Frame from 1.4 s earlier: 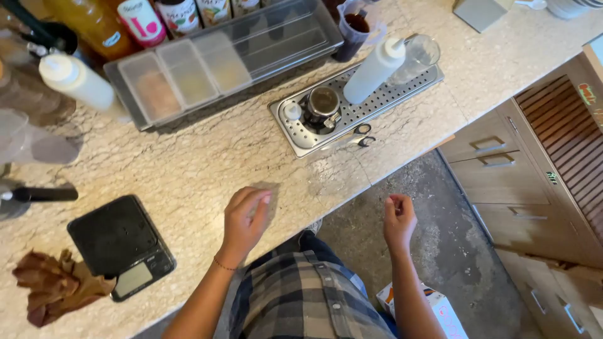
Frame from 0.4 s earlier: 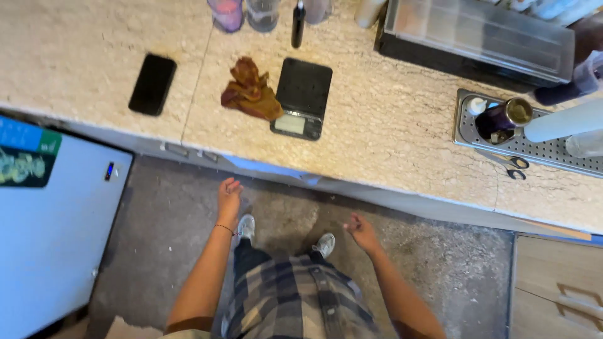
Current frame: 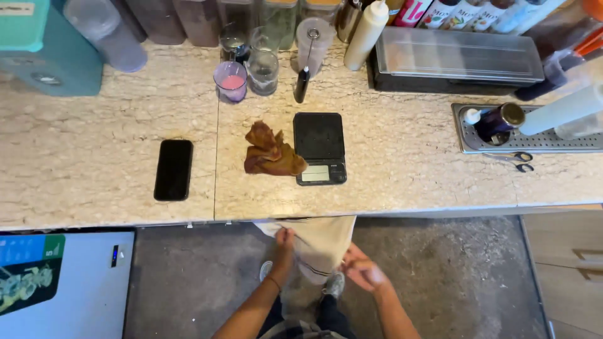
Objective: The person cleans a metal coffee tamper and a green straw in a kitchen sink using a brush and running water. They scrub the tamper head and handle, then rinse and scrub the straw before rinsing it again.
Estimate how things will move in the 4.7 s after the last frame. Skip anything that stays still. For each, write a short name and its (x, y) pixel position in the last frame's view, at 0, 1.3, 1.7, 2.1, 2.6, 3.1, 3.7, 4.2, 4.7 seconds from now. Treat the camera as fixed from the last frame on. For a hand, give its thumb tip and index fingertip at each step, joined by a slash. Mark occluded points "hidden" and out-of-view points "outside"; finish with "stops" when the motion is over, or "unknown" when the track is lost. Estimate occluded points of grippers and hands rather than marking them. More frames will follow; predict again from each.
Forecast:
white dish towel: (317, 243) (317, 229) (290, 213) stops
left hand: (292, 227)/(290, 232) (301, 235)/(292, 231) outside outside outside outside outside outside outside

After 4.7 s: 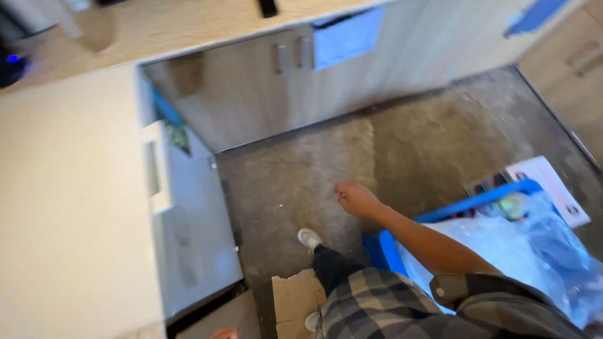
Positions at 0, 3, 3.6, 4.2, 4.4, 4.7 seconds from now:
receipt spike with paper slip: hidden outside outside (368, 141) (329, 222) outside
left hand: (240, 332)/(242, 331) (498, 85)/(493, 88) outside (359, 145)/(344, 161) (321, 221)/(309, 238) outside
right hand: (339, 197)/(336, 194) outside outside (377, 121)/(377, 129) (330, 210)/(332, 217) outside

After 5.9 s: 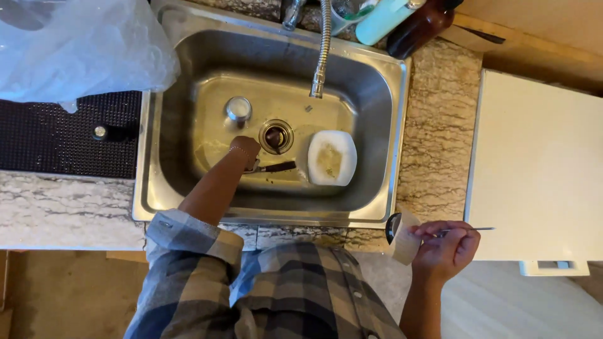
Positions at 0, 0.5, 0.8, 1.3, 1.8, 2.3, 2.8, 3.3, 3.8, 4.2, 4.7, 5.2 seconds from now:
receipt spike with paper slip: (405, 236) (389, 221) (379, 232) (376, 231) (376, 229) (375, 242) (371, 241) (386, 206) (377, 190) (428, 195) (431, 198) (445, 210)
metal dispenser head with lever and black collar: (252, 165) (309, 161) (334, 176) (329, 177) (332, 178) (327, 189) (330, 188) (334, 186) (368, 194) (504, 203) (491, 209) (487, 217)
left hand: (249, 165)/(248, 159) (286, 148)/(314, 142) (312, 169)/(325, 153) (309, 162)/(320, 158) (305, 159)/(313, 141) (300, 177)/(306, 161) (303, 174)/(308, 160) (323, 179)/(320, 161) (345, 188)/(357, 174) (448, 205)/(460, 207) (449, 215)/(470, 216) (455, 221)/(470, 226)
right hand: (459, 227)/(447, 228) (378, 187)/(370, 173) (353, 183)/(349, 194) (348, 180)/(350, 192) (351, 179)/(349, 190) (343, 192)/(337, 200) (338, 190)/(328, 194) (345, 191)/(332, 178) (358, 183)/(345, 176) (416, 203)/(411, 198) (418, 210)/(415, 199) (447, 225)/(423, 209)

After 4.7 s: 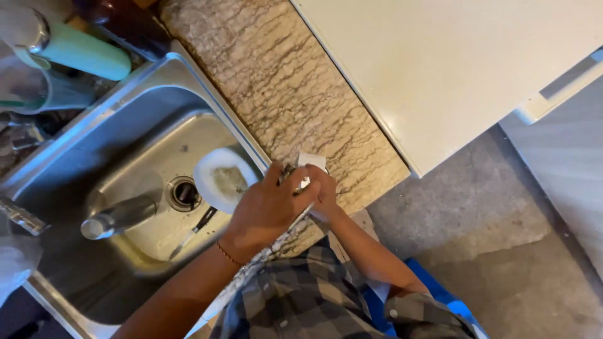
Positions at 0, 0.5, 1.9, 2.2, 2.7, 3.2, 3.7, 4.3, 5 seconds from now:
receipt spike with paper slip: (313, 164) (325, 175) (389, 212) (383, 213) (371, 204) (331, 165) (355, 150) (346, 161) (373, 223)
metal dispenser head with lever and black collar: (297, 183) (303, 192) (260, 214) (258, 213) (256, 209) (302, 186) (315, 180) (313, 191) (261, 232)
left hand: (293, 202)/(319, 183) (302, 205)/(322, 197) (253, 207)/(261, 186) (250, 207)/(257, 185) (270, 205)/(270, 184) (309, 196)/(321, 183) (319, 194)/(338, 181) (326, 203)/(336, 194) (270, 235)/(256, 193)
right hand: (304, 191)/(300, 178) (322, 198)/(300, 191) (316, 204)/(286, 194) (311, 206)/(286, 194) (305, 198)/(286, 190) (312, 186)/(298, 179) (322, 188)/(310, 177) (321, 194)/(313, 190) (317, 212)/(297, 207)

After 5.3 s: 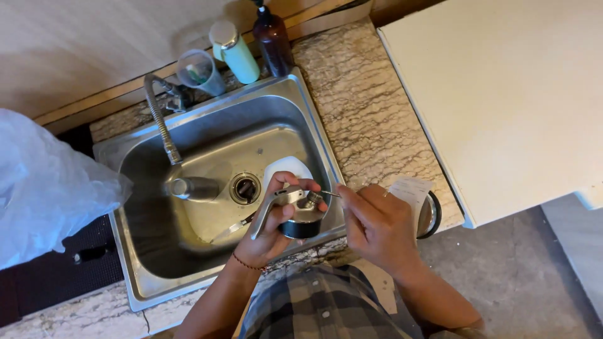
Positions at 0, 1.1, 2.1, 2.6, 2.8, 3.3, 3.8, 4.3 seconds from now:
receipt spike with paper slip: (415, 204) (354, 216) (354, 208) (406, 160) (401, 153) (353, 168) stops
metal dispenser head with lever and black collar: (299, 212) (273, 223) (227, 218) (190, 236) (180, 239) (230, 235) (178, 248) (144, 252)
black-handled knife: (236, 226) (236, 226) (236, 226) (236, 226) (236, 226) (236, 226) (236, 226) (247, 218)
left hand: (290, 205)/(297, 183) (245, 203)/(284, 195) (226, 209)/(223, 203) (191, 225)/(183, 231) (183, 229)/(177, 231) (236, 245)/(226, 217) (189, 260)/(168, 222) (125, 263)/(144, 236)
right hand: (353, 200)/(337, 196) (295, 208)/(292, 210) (376, 174)/(366, 177) (434, 138)/(429, 140) (442, 138)/(450, 128) (217, 241)/(227, 214) (188, 248)/(185, 216) (250, 225)/(243, 214)

